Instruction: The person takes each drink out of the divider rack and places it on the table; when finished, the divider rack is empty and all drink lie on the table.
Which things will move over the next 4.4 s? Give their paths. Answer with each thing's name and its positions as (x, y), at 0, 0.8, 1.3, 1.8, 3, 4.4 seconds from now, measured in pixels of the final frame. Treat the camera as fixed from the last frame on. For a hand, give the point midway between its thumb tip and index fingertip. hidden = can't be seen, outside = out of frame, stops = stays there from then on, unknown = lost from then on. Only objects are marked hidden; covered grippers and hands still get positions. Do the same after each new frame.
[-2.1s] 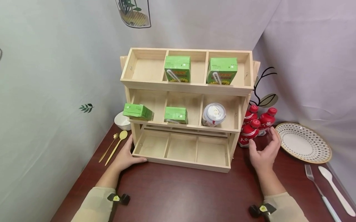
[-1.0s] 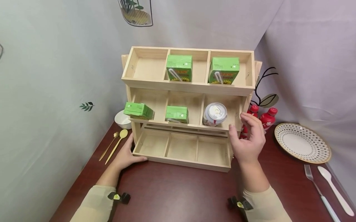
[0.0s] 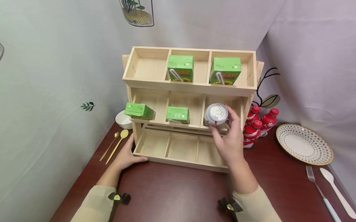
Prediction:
silver soda can: (216, 115) (217, 117) (227, 115) (250, 113) (289, 124) (270, 138)
right hand: (218, 118) (217, 119) (229, 117) (254, 116) (296, 122) (275, 135)

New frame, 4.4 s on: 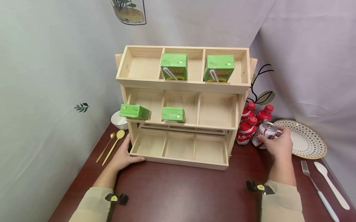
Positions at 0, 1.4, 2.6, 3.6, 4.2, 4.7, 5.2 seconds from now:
green drink carton: (174, 115) (174, 115) (174, 115) (174, 118) (176, 119) (186, 119) (197, 125)
right hand: (270, 132) (286, 117) (206, 115) (176, 122) (178, 125) (190, 124) (206, 131)

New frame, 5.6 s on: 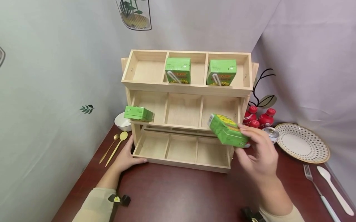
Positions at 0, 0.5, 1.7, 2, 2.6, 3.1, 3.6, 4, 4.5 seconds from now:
green drink carton: (228, 131) (260, 140) (252, 155) (251, 155) (250, 153) stops
right hand: (239, 136) (272, 145) (256, 153) (255, 154) (255, 150) (258, 148) (267, 147) (254, 146) (217, 141)

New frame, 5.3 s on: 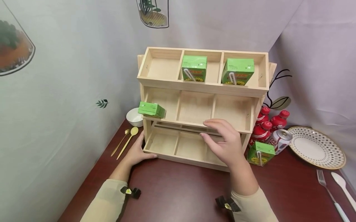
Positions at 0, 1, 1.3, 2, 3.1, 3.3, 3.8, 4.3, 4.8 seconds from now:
green drink carton: (152, 110) (152, 110) (152, 110) (152, 110) (150, 110) (152, 111) (166, 114) (198, 132) (243, 153)
right hand: (201, 130) (177, 126) (174, 120) (159, 122) (153, 108) (155, 109) (171, 114) (203, 131) (253, 154)

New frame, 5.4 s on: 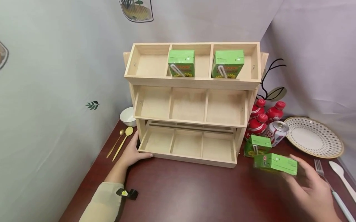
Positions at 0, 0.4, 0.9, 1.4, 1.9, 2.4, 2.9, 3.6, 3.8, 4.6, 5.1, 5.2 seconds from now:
green drink carton: (275, 164) (285, 168) (283, 162) (283, 157) (282, 154) (283, 159) stops
green drink carton: (228, 64) (228, 64) (228, 64) (228, 64) (228, 64) (228, 64) (228, 64) (227, 64) (227, 64) (252, 95) (275, 122) (274, 131)
right hand: (288, 168) (296, 170) (295, 162) (295, 154) (294, 150) (301, 123) (286, 85) (236, 61) (234, 61) unknown

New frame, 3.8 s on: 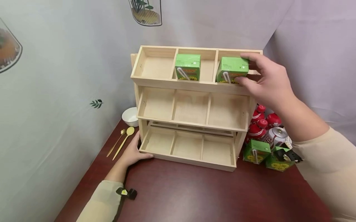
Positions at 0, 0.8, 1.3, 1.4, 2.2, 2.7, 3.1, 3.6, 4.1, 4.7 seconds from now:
green drink carton: (232, 70) (254, 99) (275, 126) (274, 134) (260, 173) stops

